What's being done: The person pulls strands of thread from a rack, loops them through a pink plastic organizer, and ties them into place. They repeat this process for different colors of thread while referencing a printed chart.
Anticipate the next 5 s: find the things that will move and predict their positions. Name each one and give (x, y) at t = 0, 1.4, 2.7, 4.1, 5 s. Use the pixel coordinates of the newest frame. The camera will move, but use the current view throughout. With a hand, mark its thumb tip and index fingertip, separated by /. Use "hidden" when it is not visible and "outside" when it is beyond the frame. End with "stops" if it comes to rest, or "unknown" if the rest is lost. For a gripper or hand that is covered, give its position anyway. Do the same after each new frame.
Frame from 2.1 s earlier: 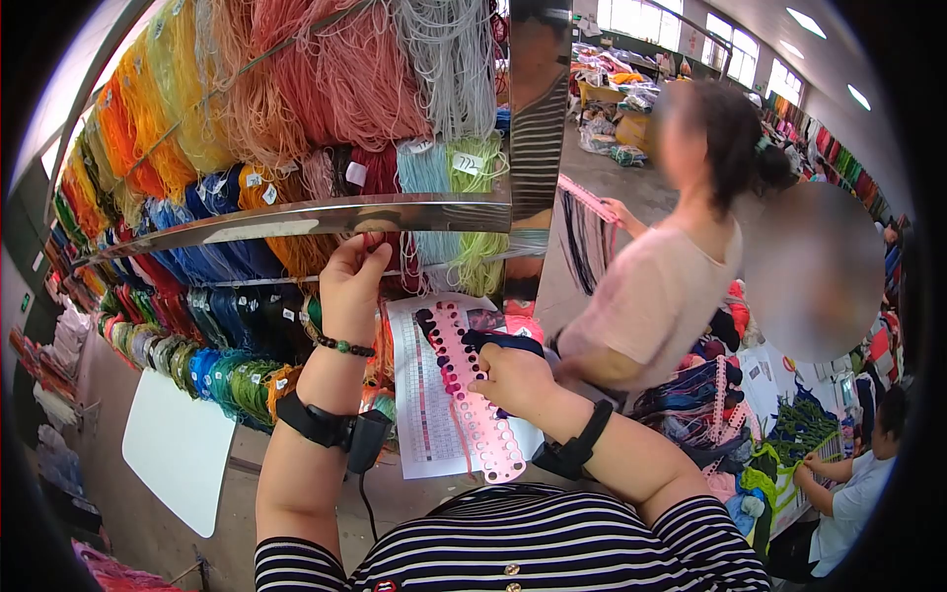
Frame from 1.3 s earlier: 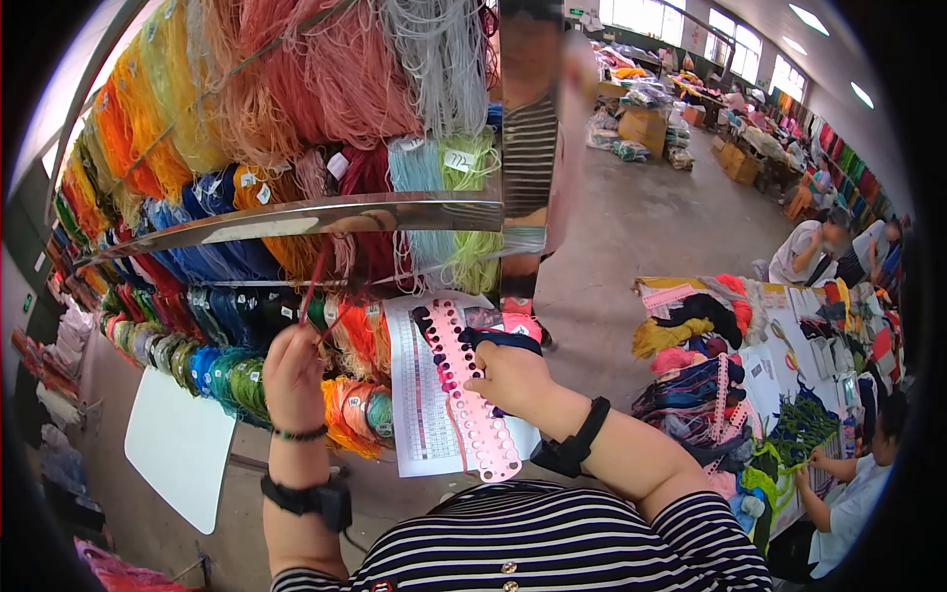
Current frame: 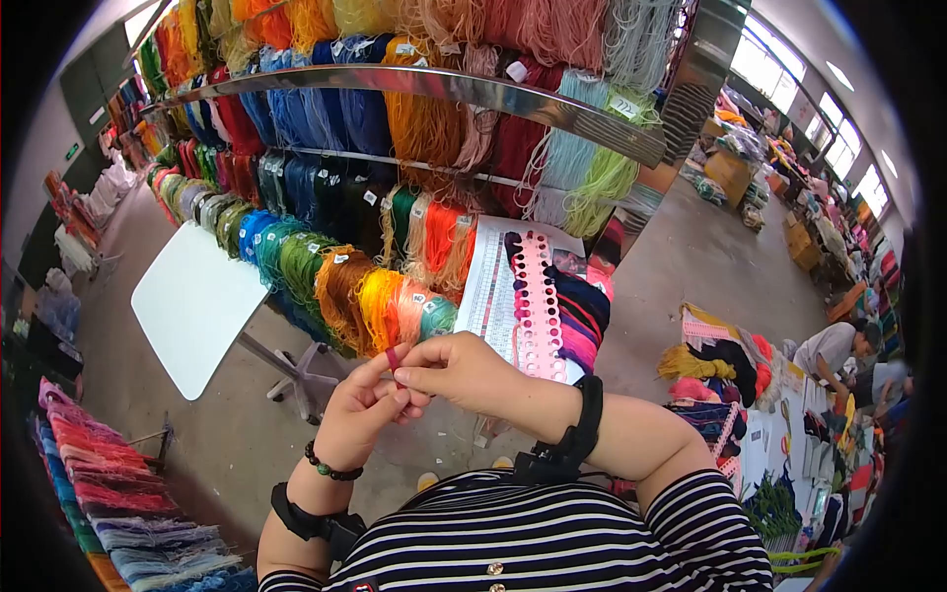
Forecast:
crimson thread strands: (394, 360) (378, 365) (401, 383) (512, 319) (404, 410)
left hand: (402, 395)/(402, 348) (375, 375)/(391, 355) (391, 399)/(402, 363) (386, 409)/(397, 413) (367, 418)/(386, 429)
right hand: (404, 375)/(399, 382) (389, 381)/(390, 388) (400, 363)/(399, 370) (619, 294)/(559, 310) (426, 409)/(426, 421)

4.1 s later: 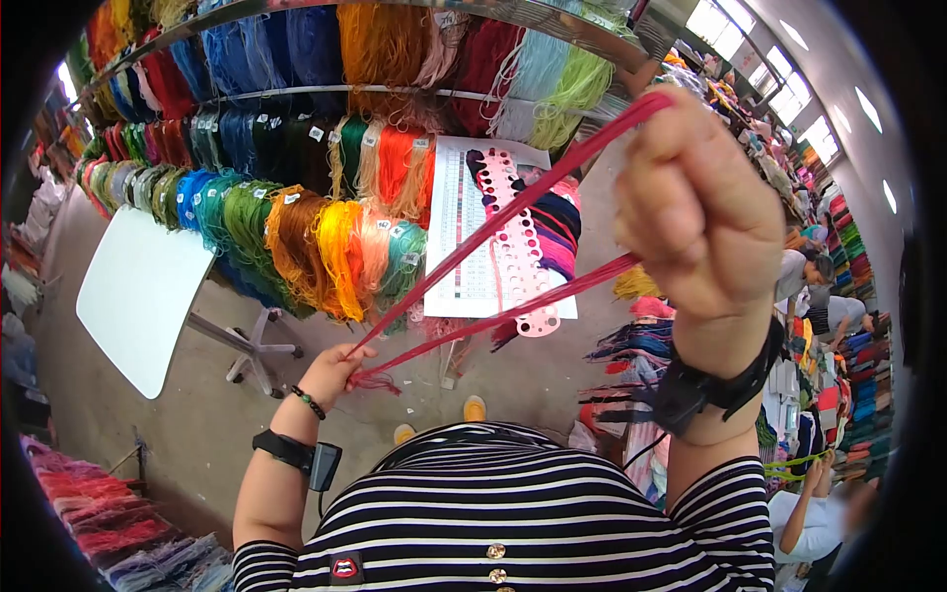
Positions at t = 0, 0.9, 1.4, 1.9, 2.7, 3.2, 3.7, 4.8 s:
crimson thread strands: (511, 215) (399, 338) (383, 368) (385, 346) (481, 324) (549, 235) (520, 235) (505, 250)
left hand: (363, 354)/(375, 356) (357, 357)/(379, 367) (376, 334)/(389, 349) (363, 305)/(378, 314) (457, 331)/(466, 341) (498, 238)/(505, 240) (514, 236)/(507, 224) (480, 245)/(471, 236)
right hand: (696, 124)/(649, 134) (427, 330)/(427, 345) (400, 344)/(384, 327) (391, 309)/(385, 299) (558, 284)/(538, 287) (559, 234)/(557, 237) (530, 233)/(529, 249) (522, 234)/(530, 246)

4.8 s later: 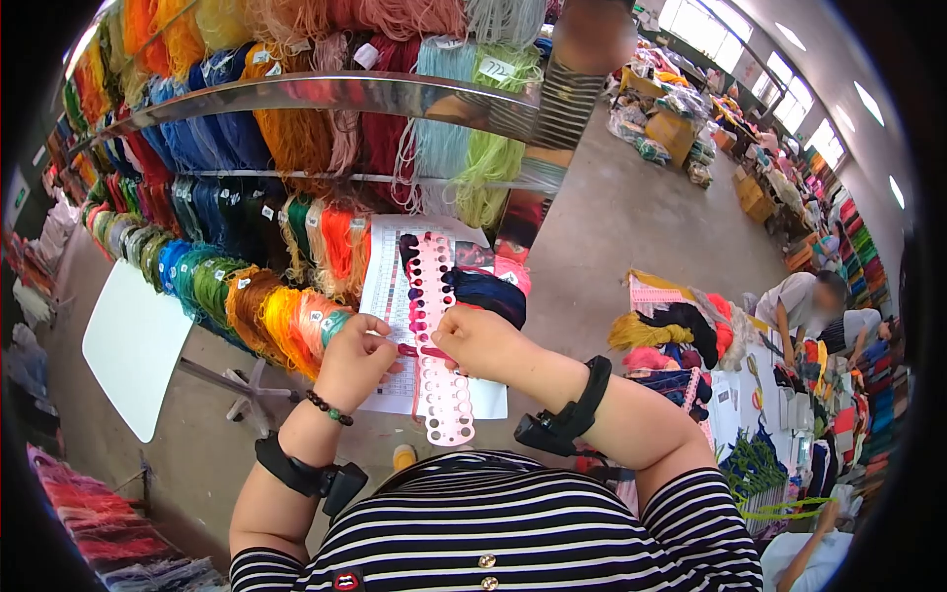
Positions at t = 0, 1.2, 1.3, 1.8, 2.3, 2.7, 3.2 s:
pink plastic thread organizer: (440, 334) (440, 336) (440, 336) (443, 337) (465, 333) (451, 347) (556, 348)
crimson thread strands: (419, 352) (416, 346) (416, 345) (436, 357) (421, 357) (405, 374) (389, 390)
left hand: (393, 348)/(386, 336) (384, 326)/(384, 301) (385, 325)/(388, 300) (433, 371)/(441, 325) (398, 366)/(402, 327) (360, 367)/(370, 351) (236, 363)/(245, 366)
right hand: (435, 336)/(448, 346) (451, 338)/(449, 336) (451, 338)/(449, 336) (453, 330)/(455, 327) (462, 334)/(464, 347) (453, 352)/(459, 365) (561, 345)/(558, 357)

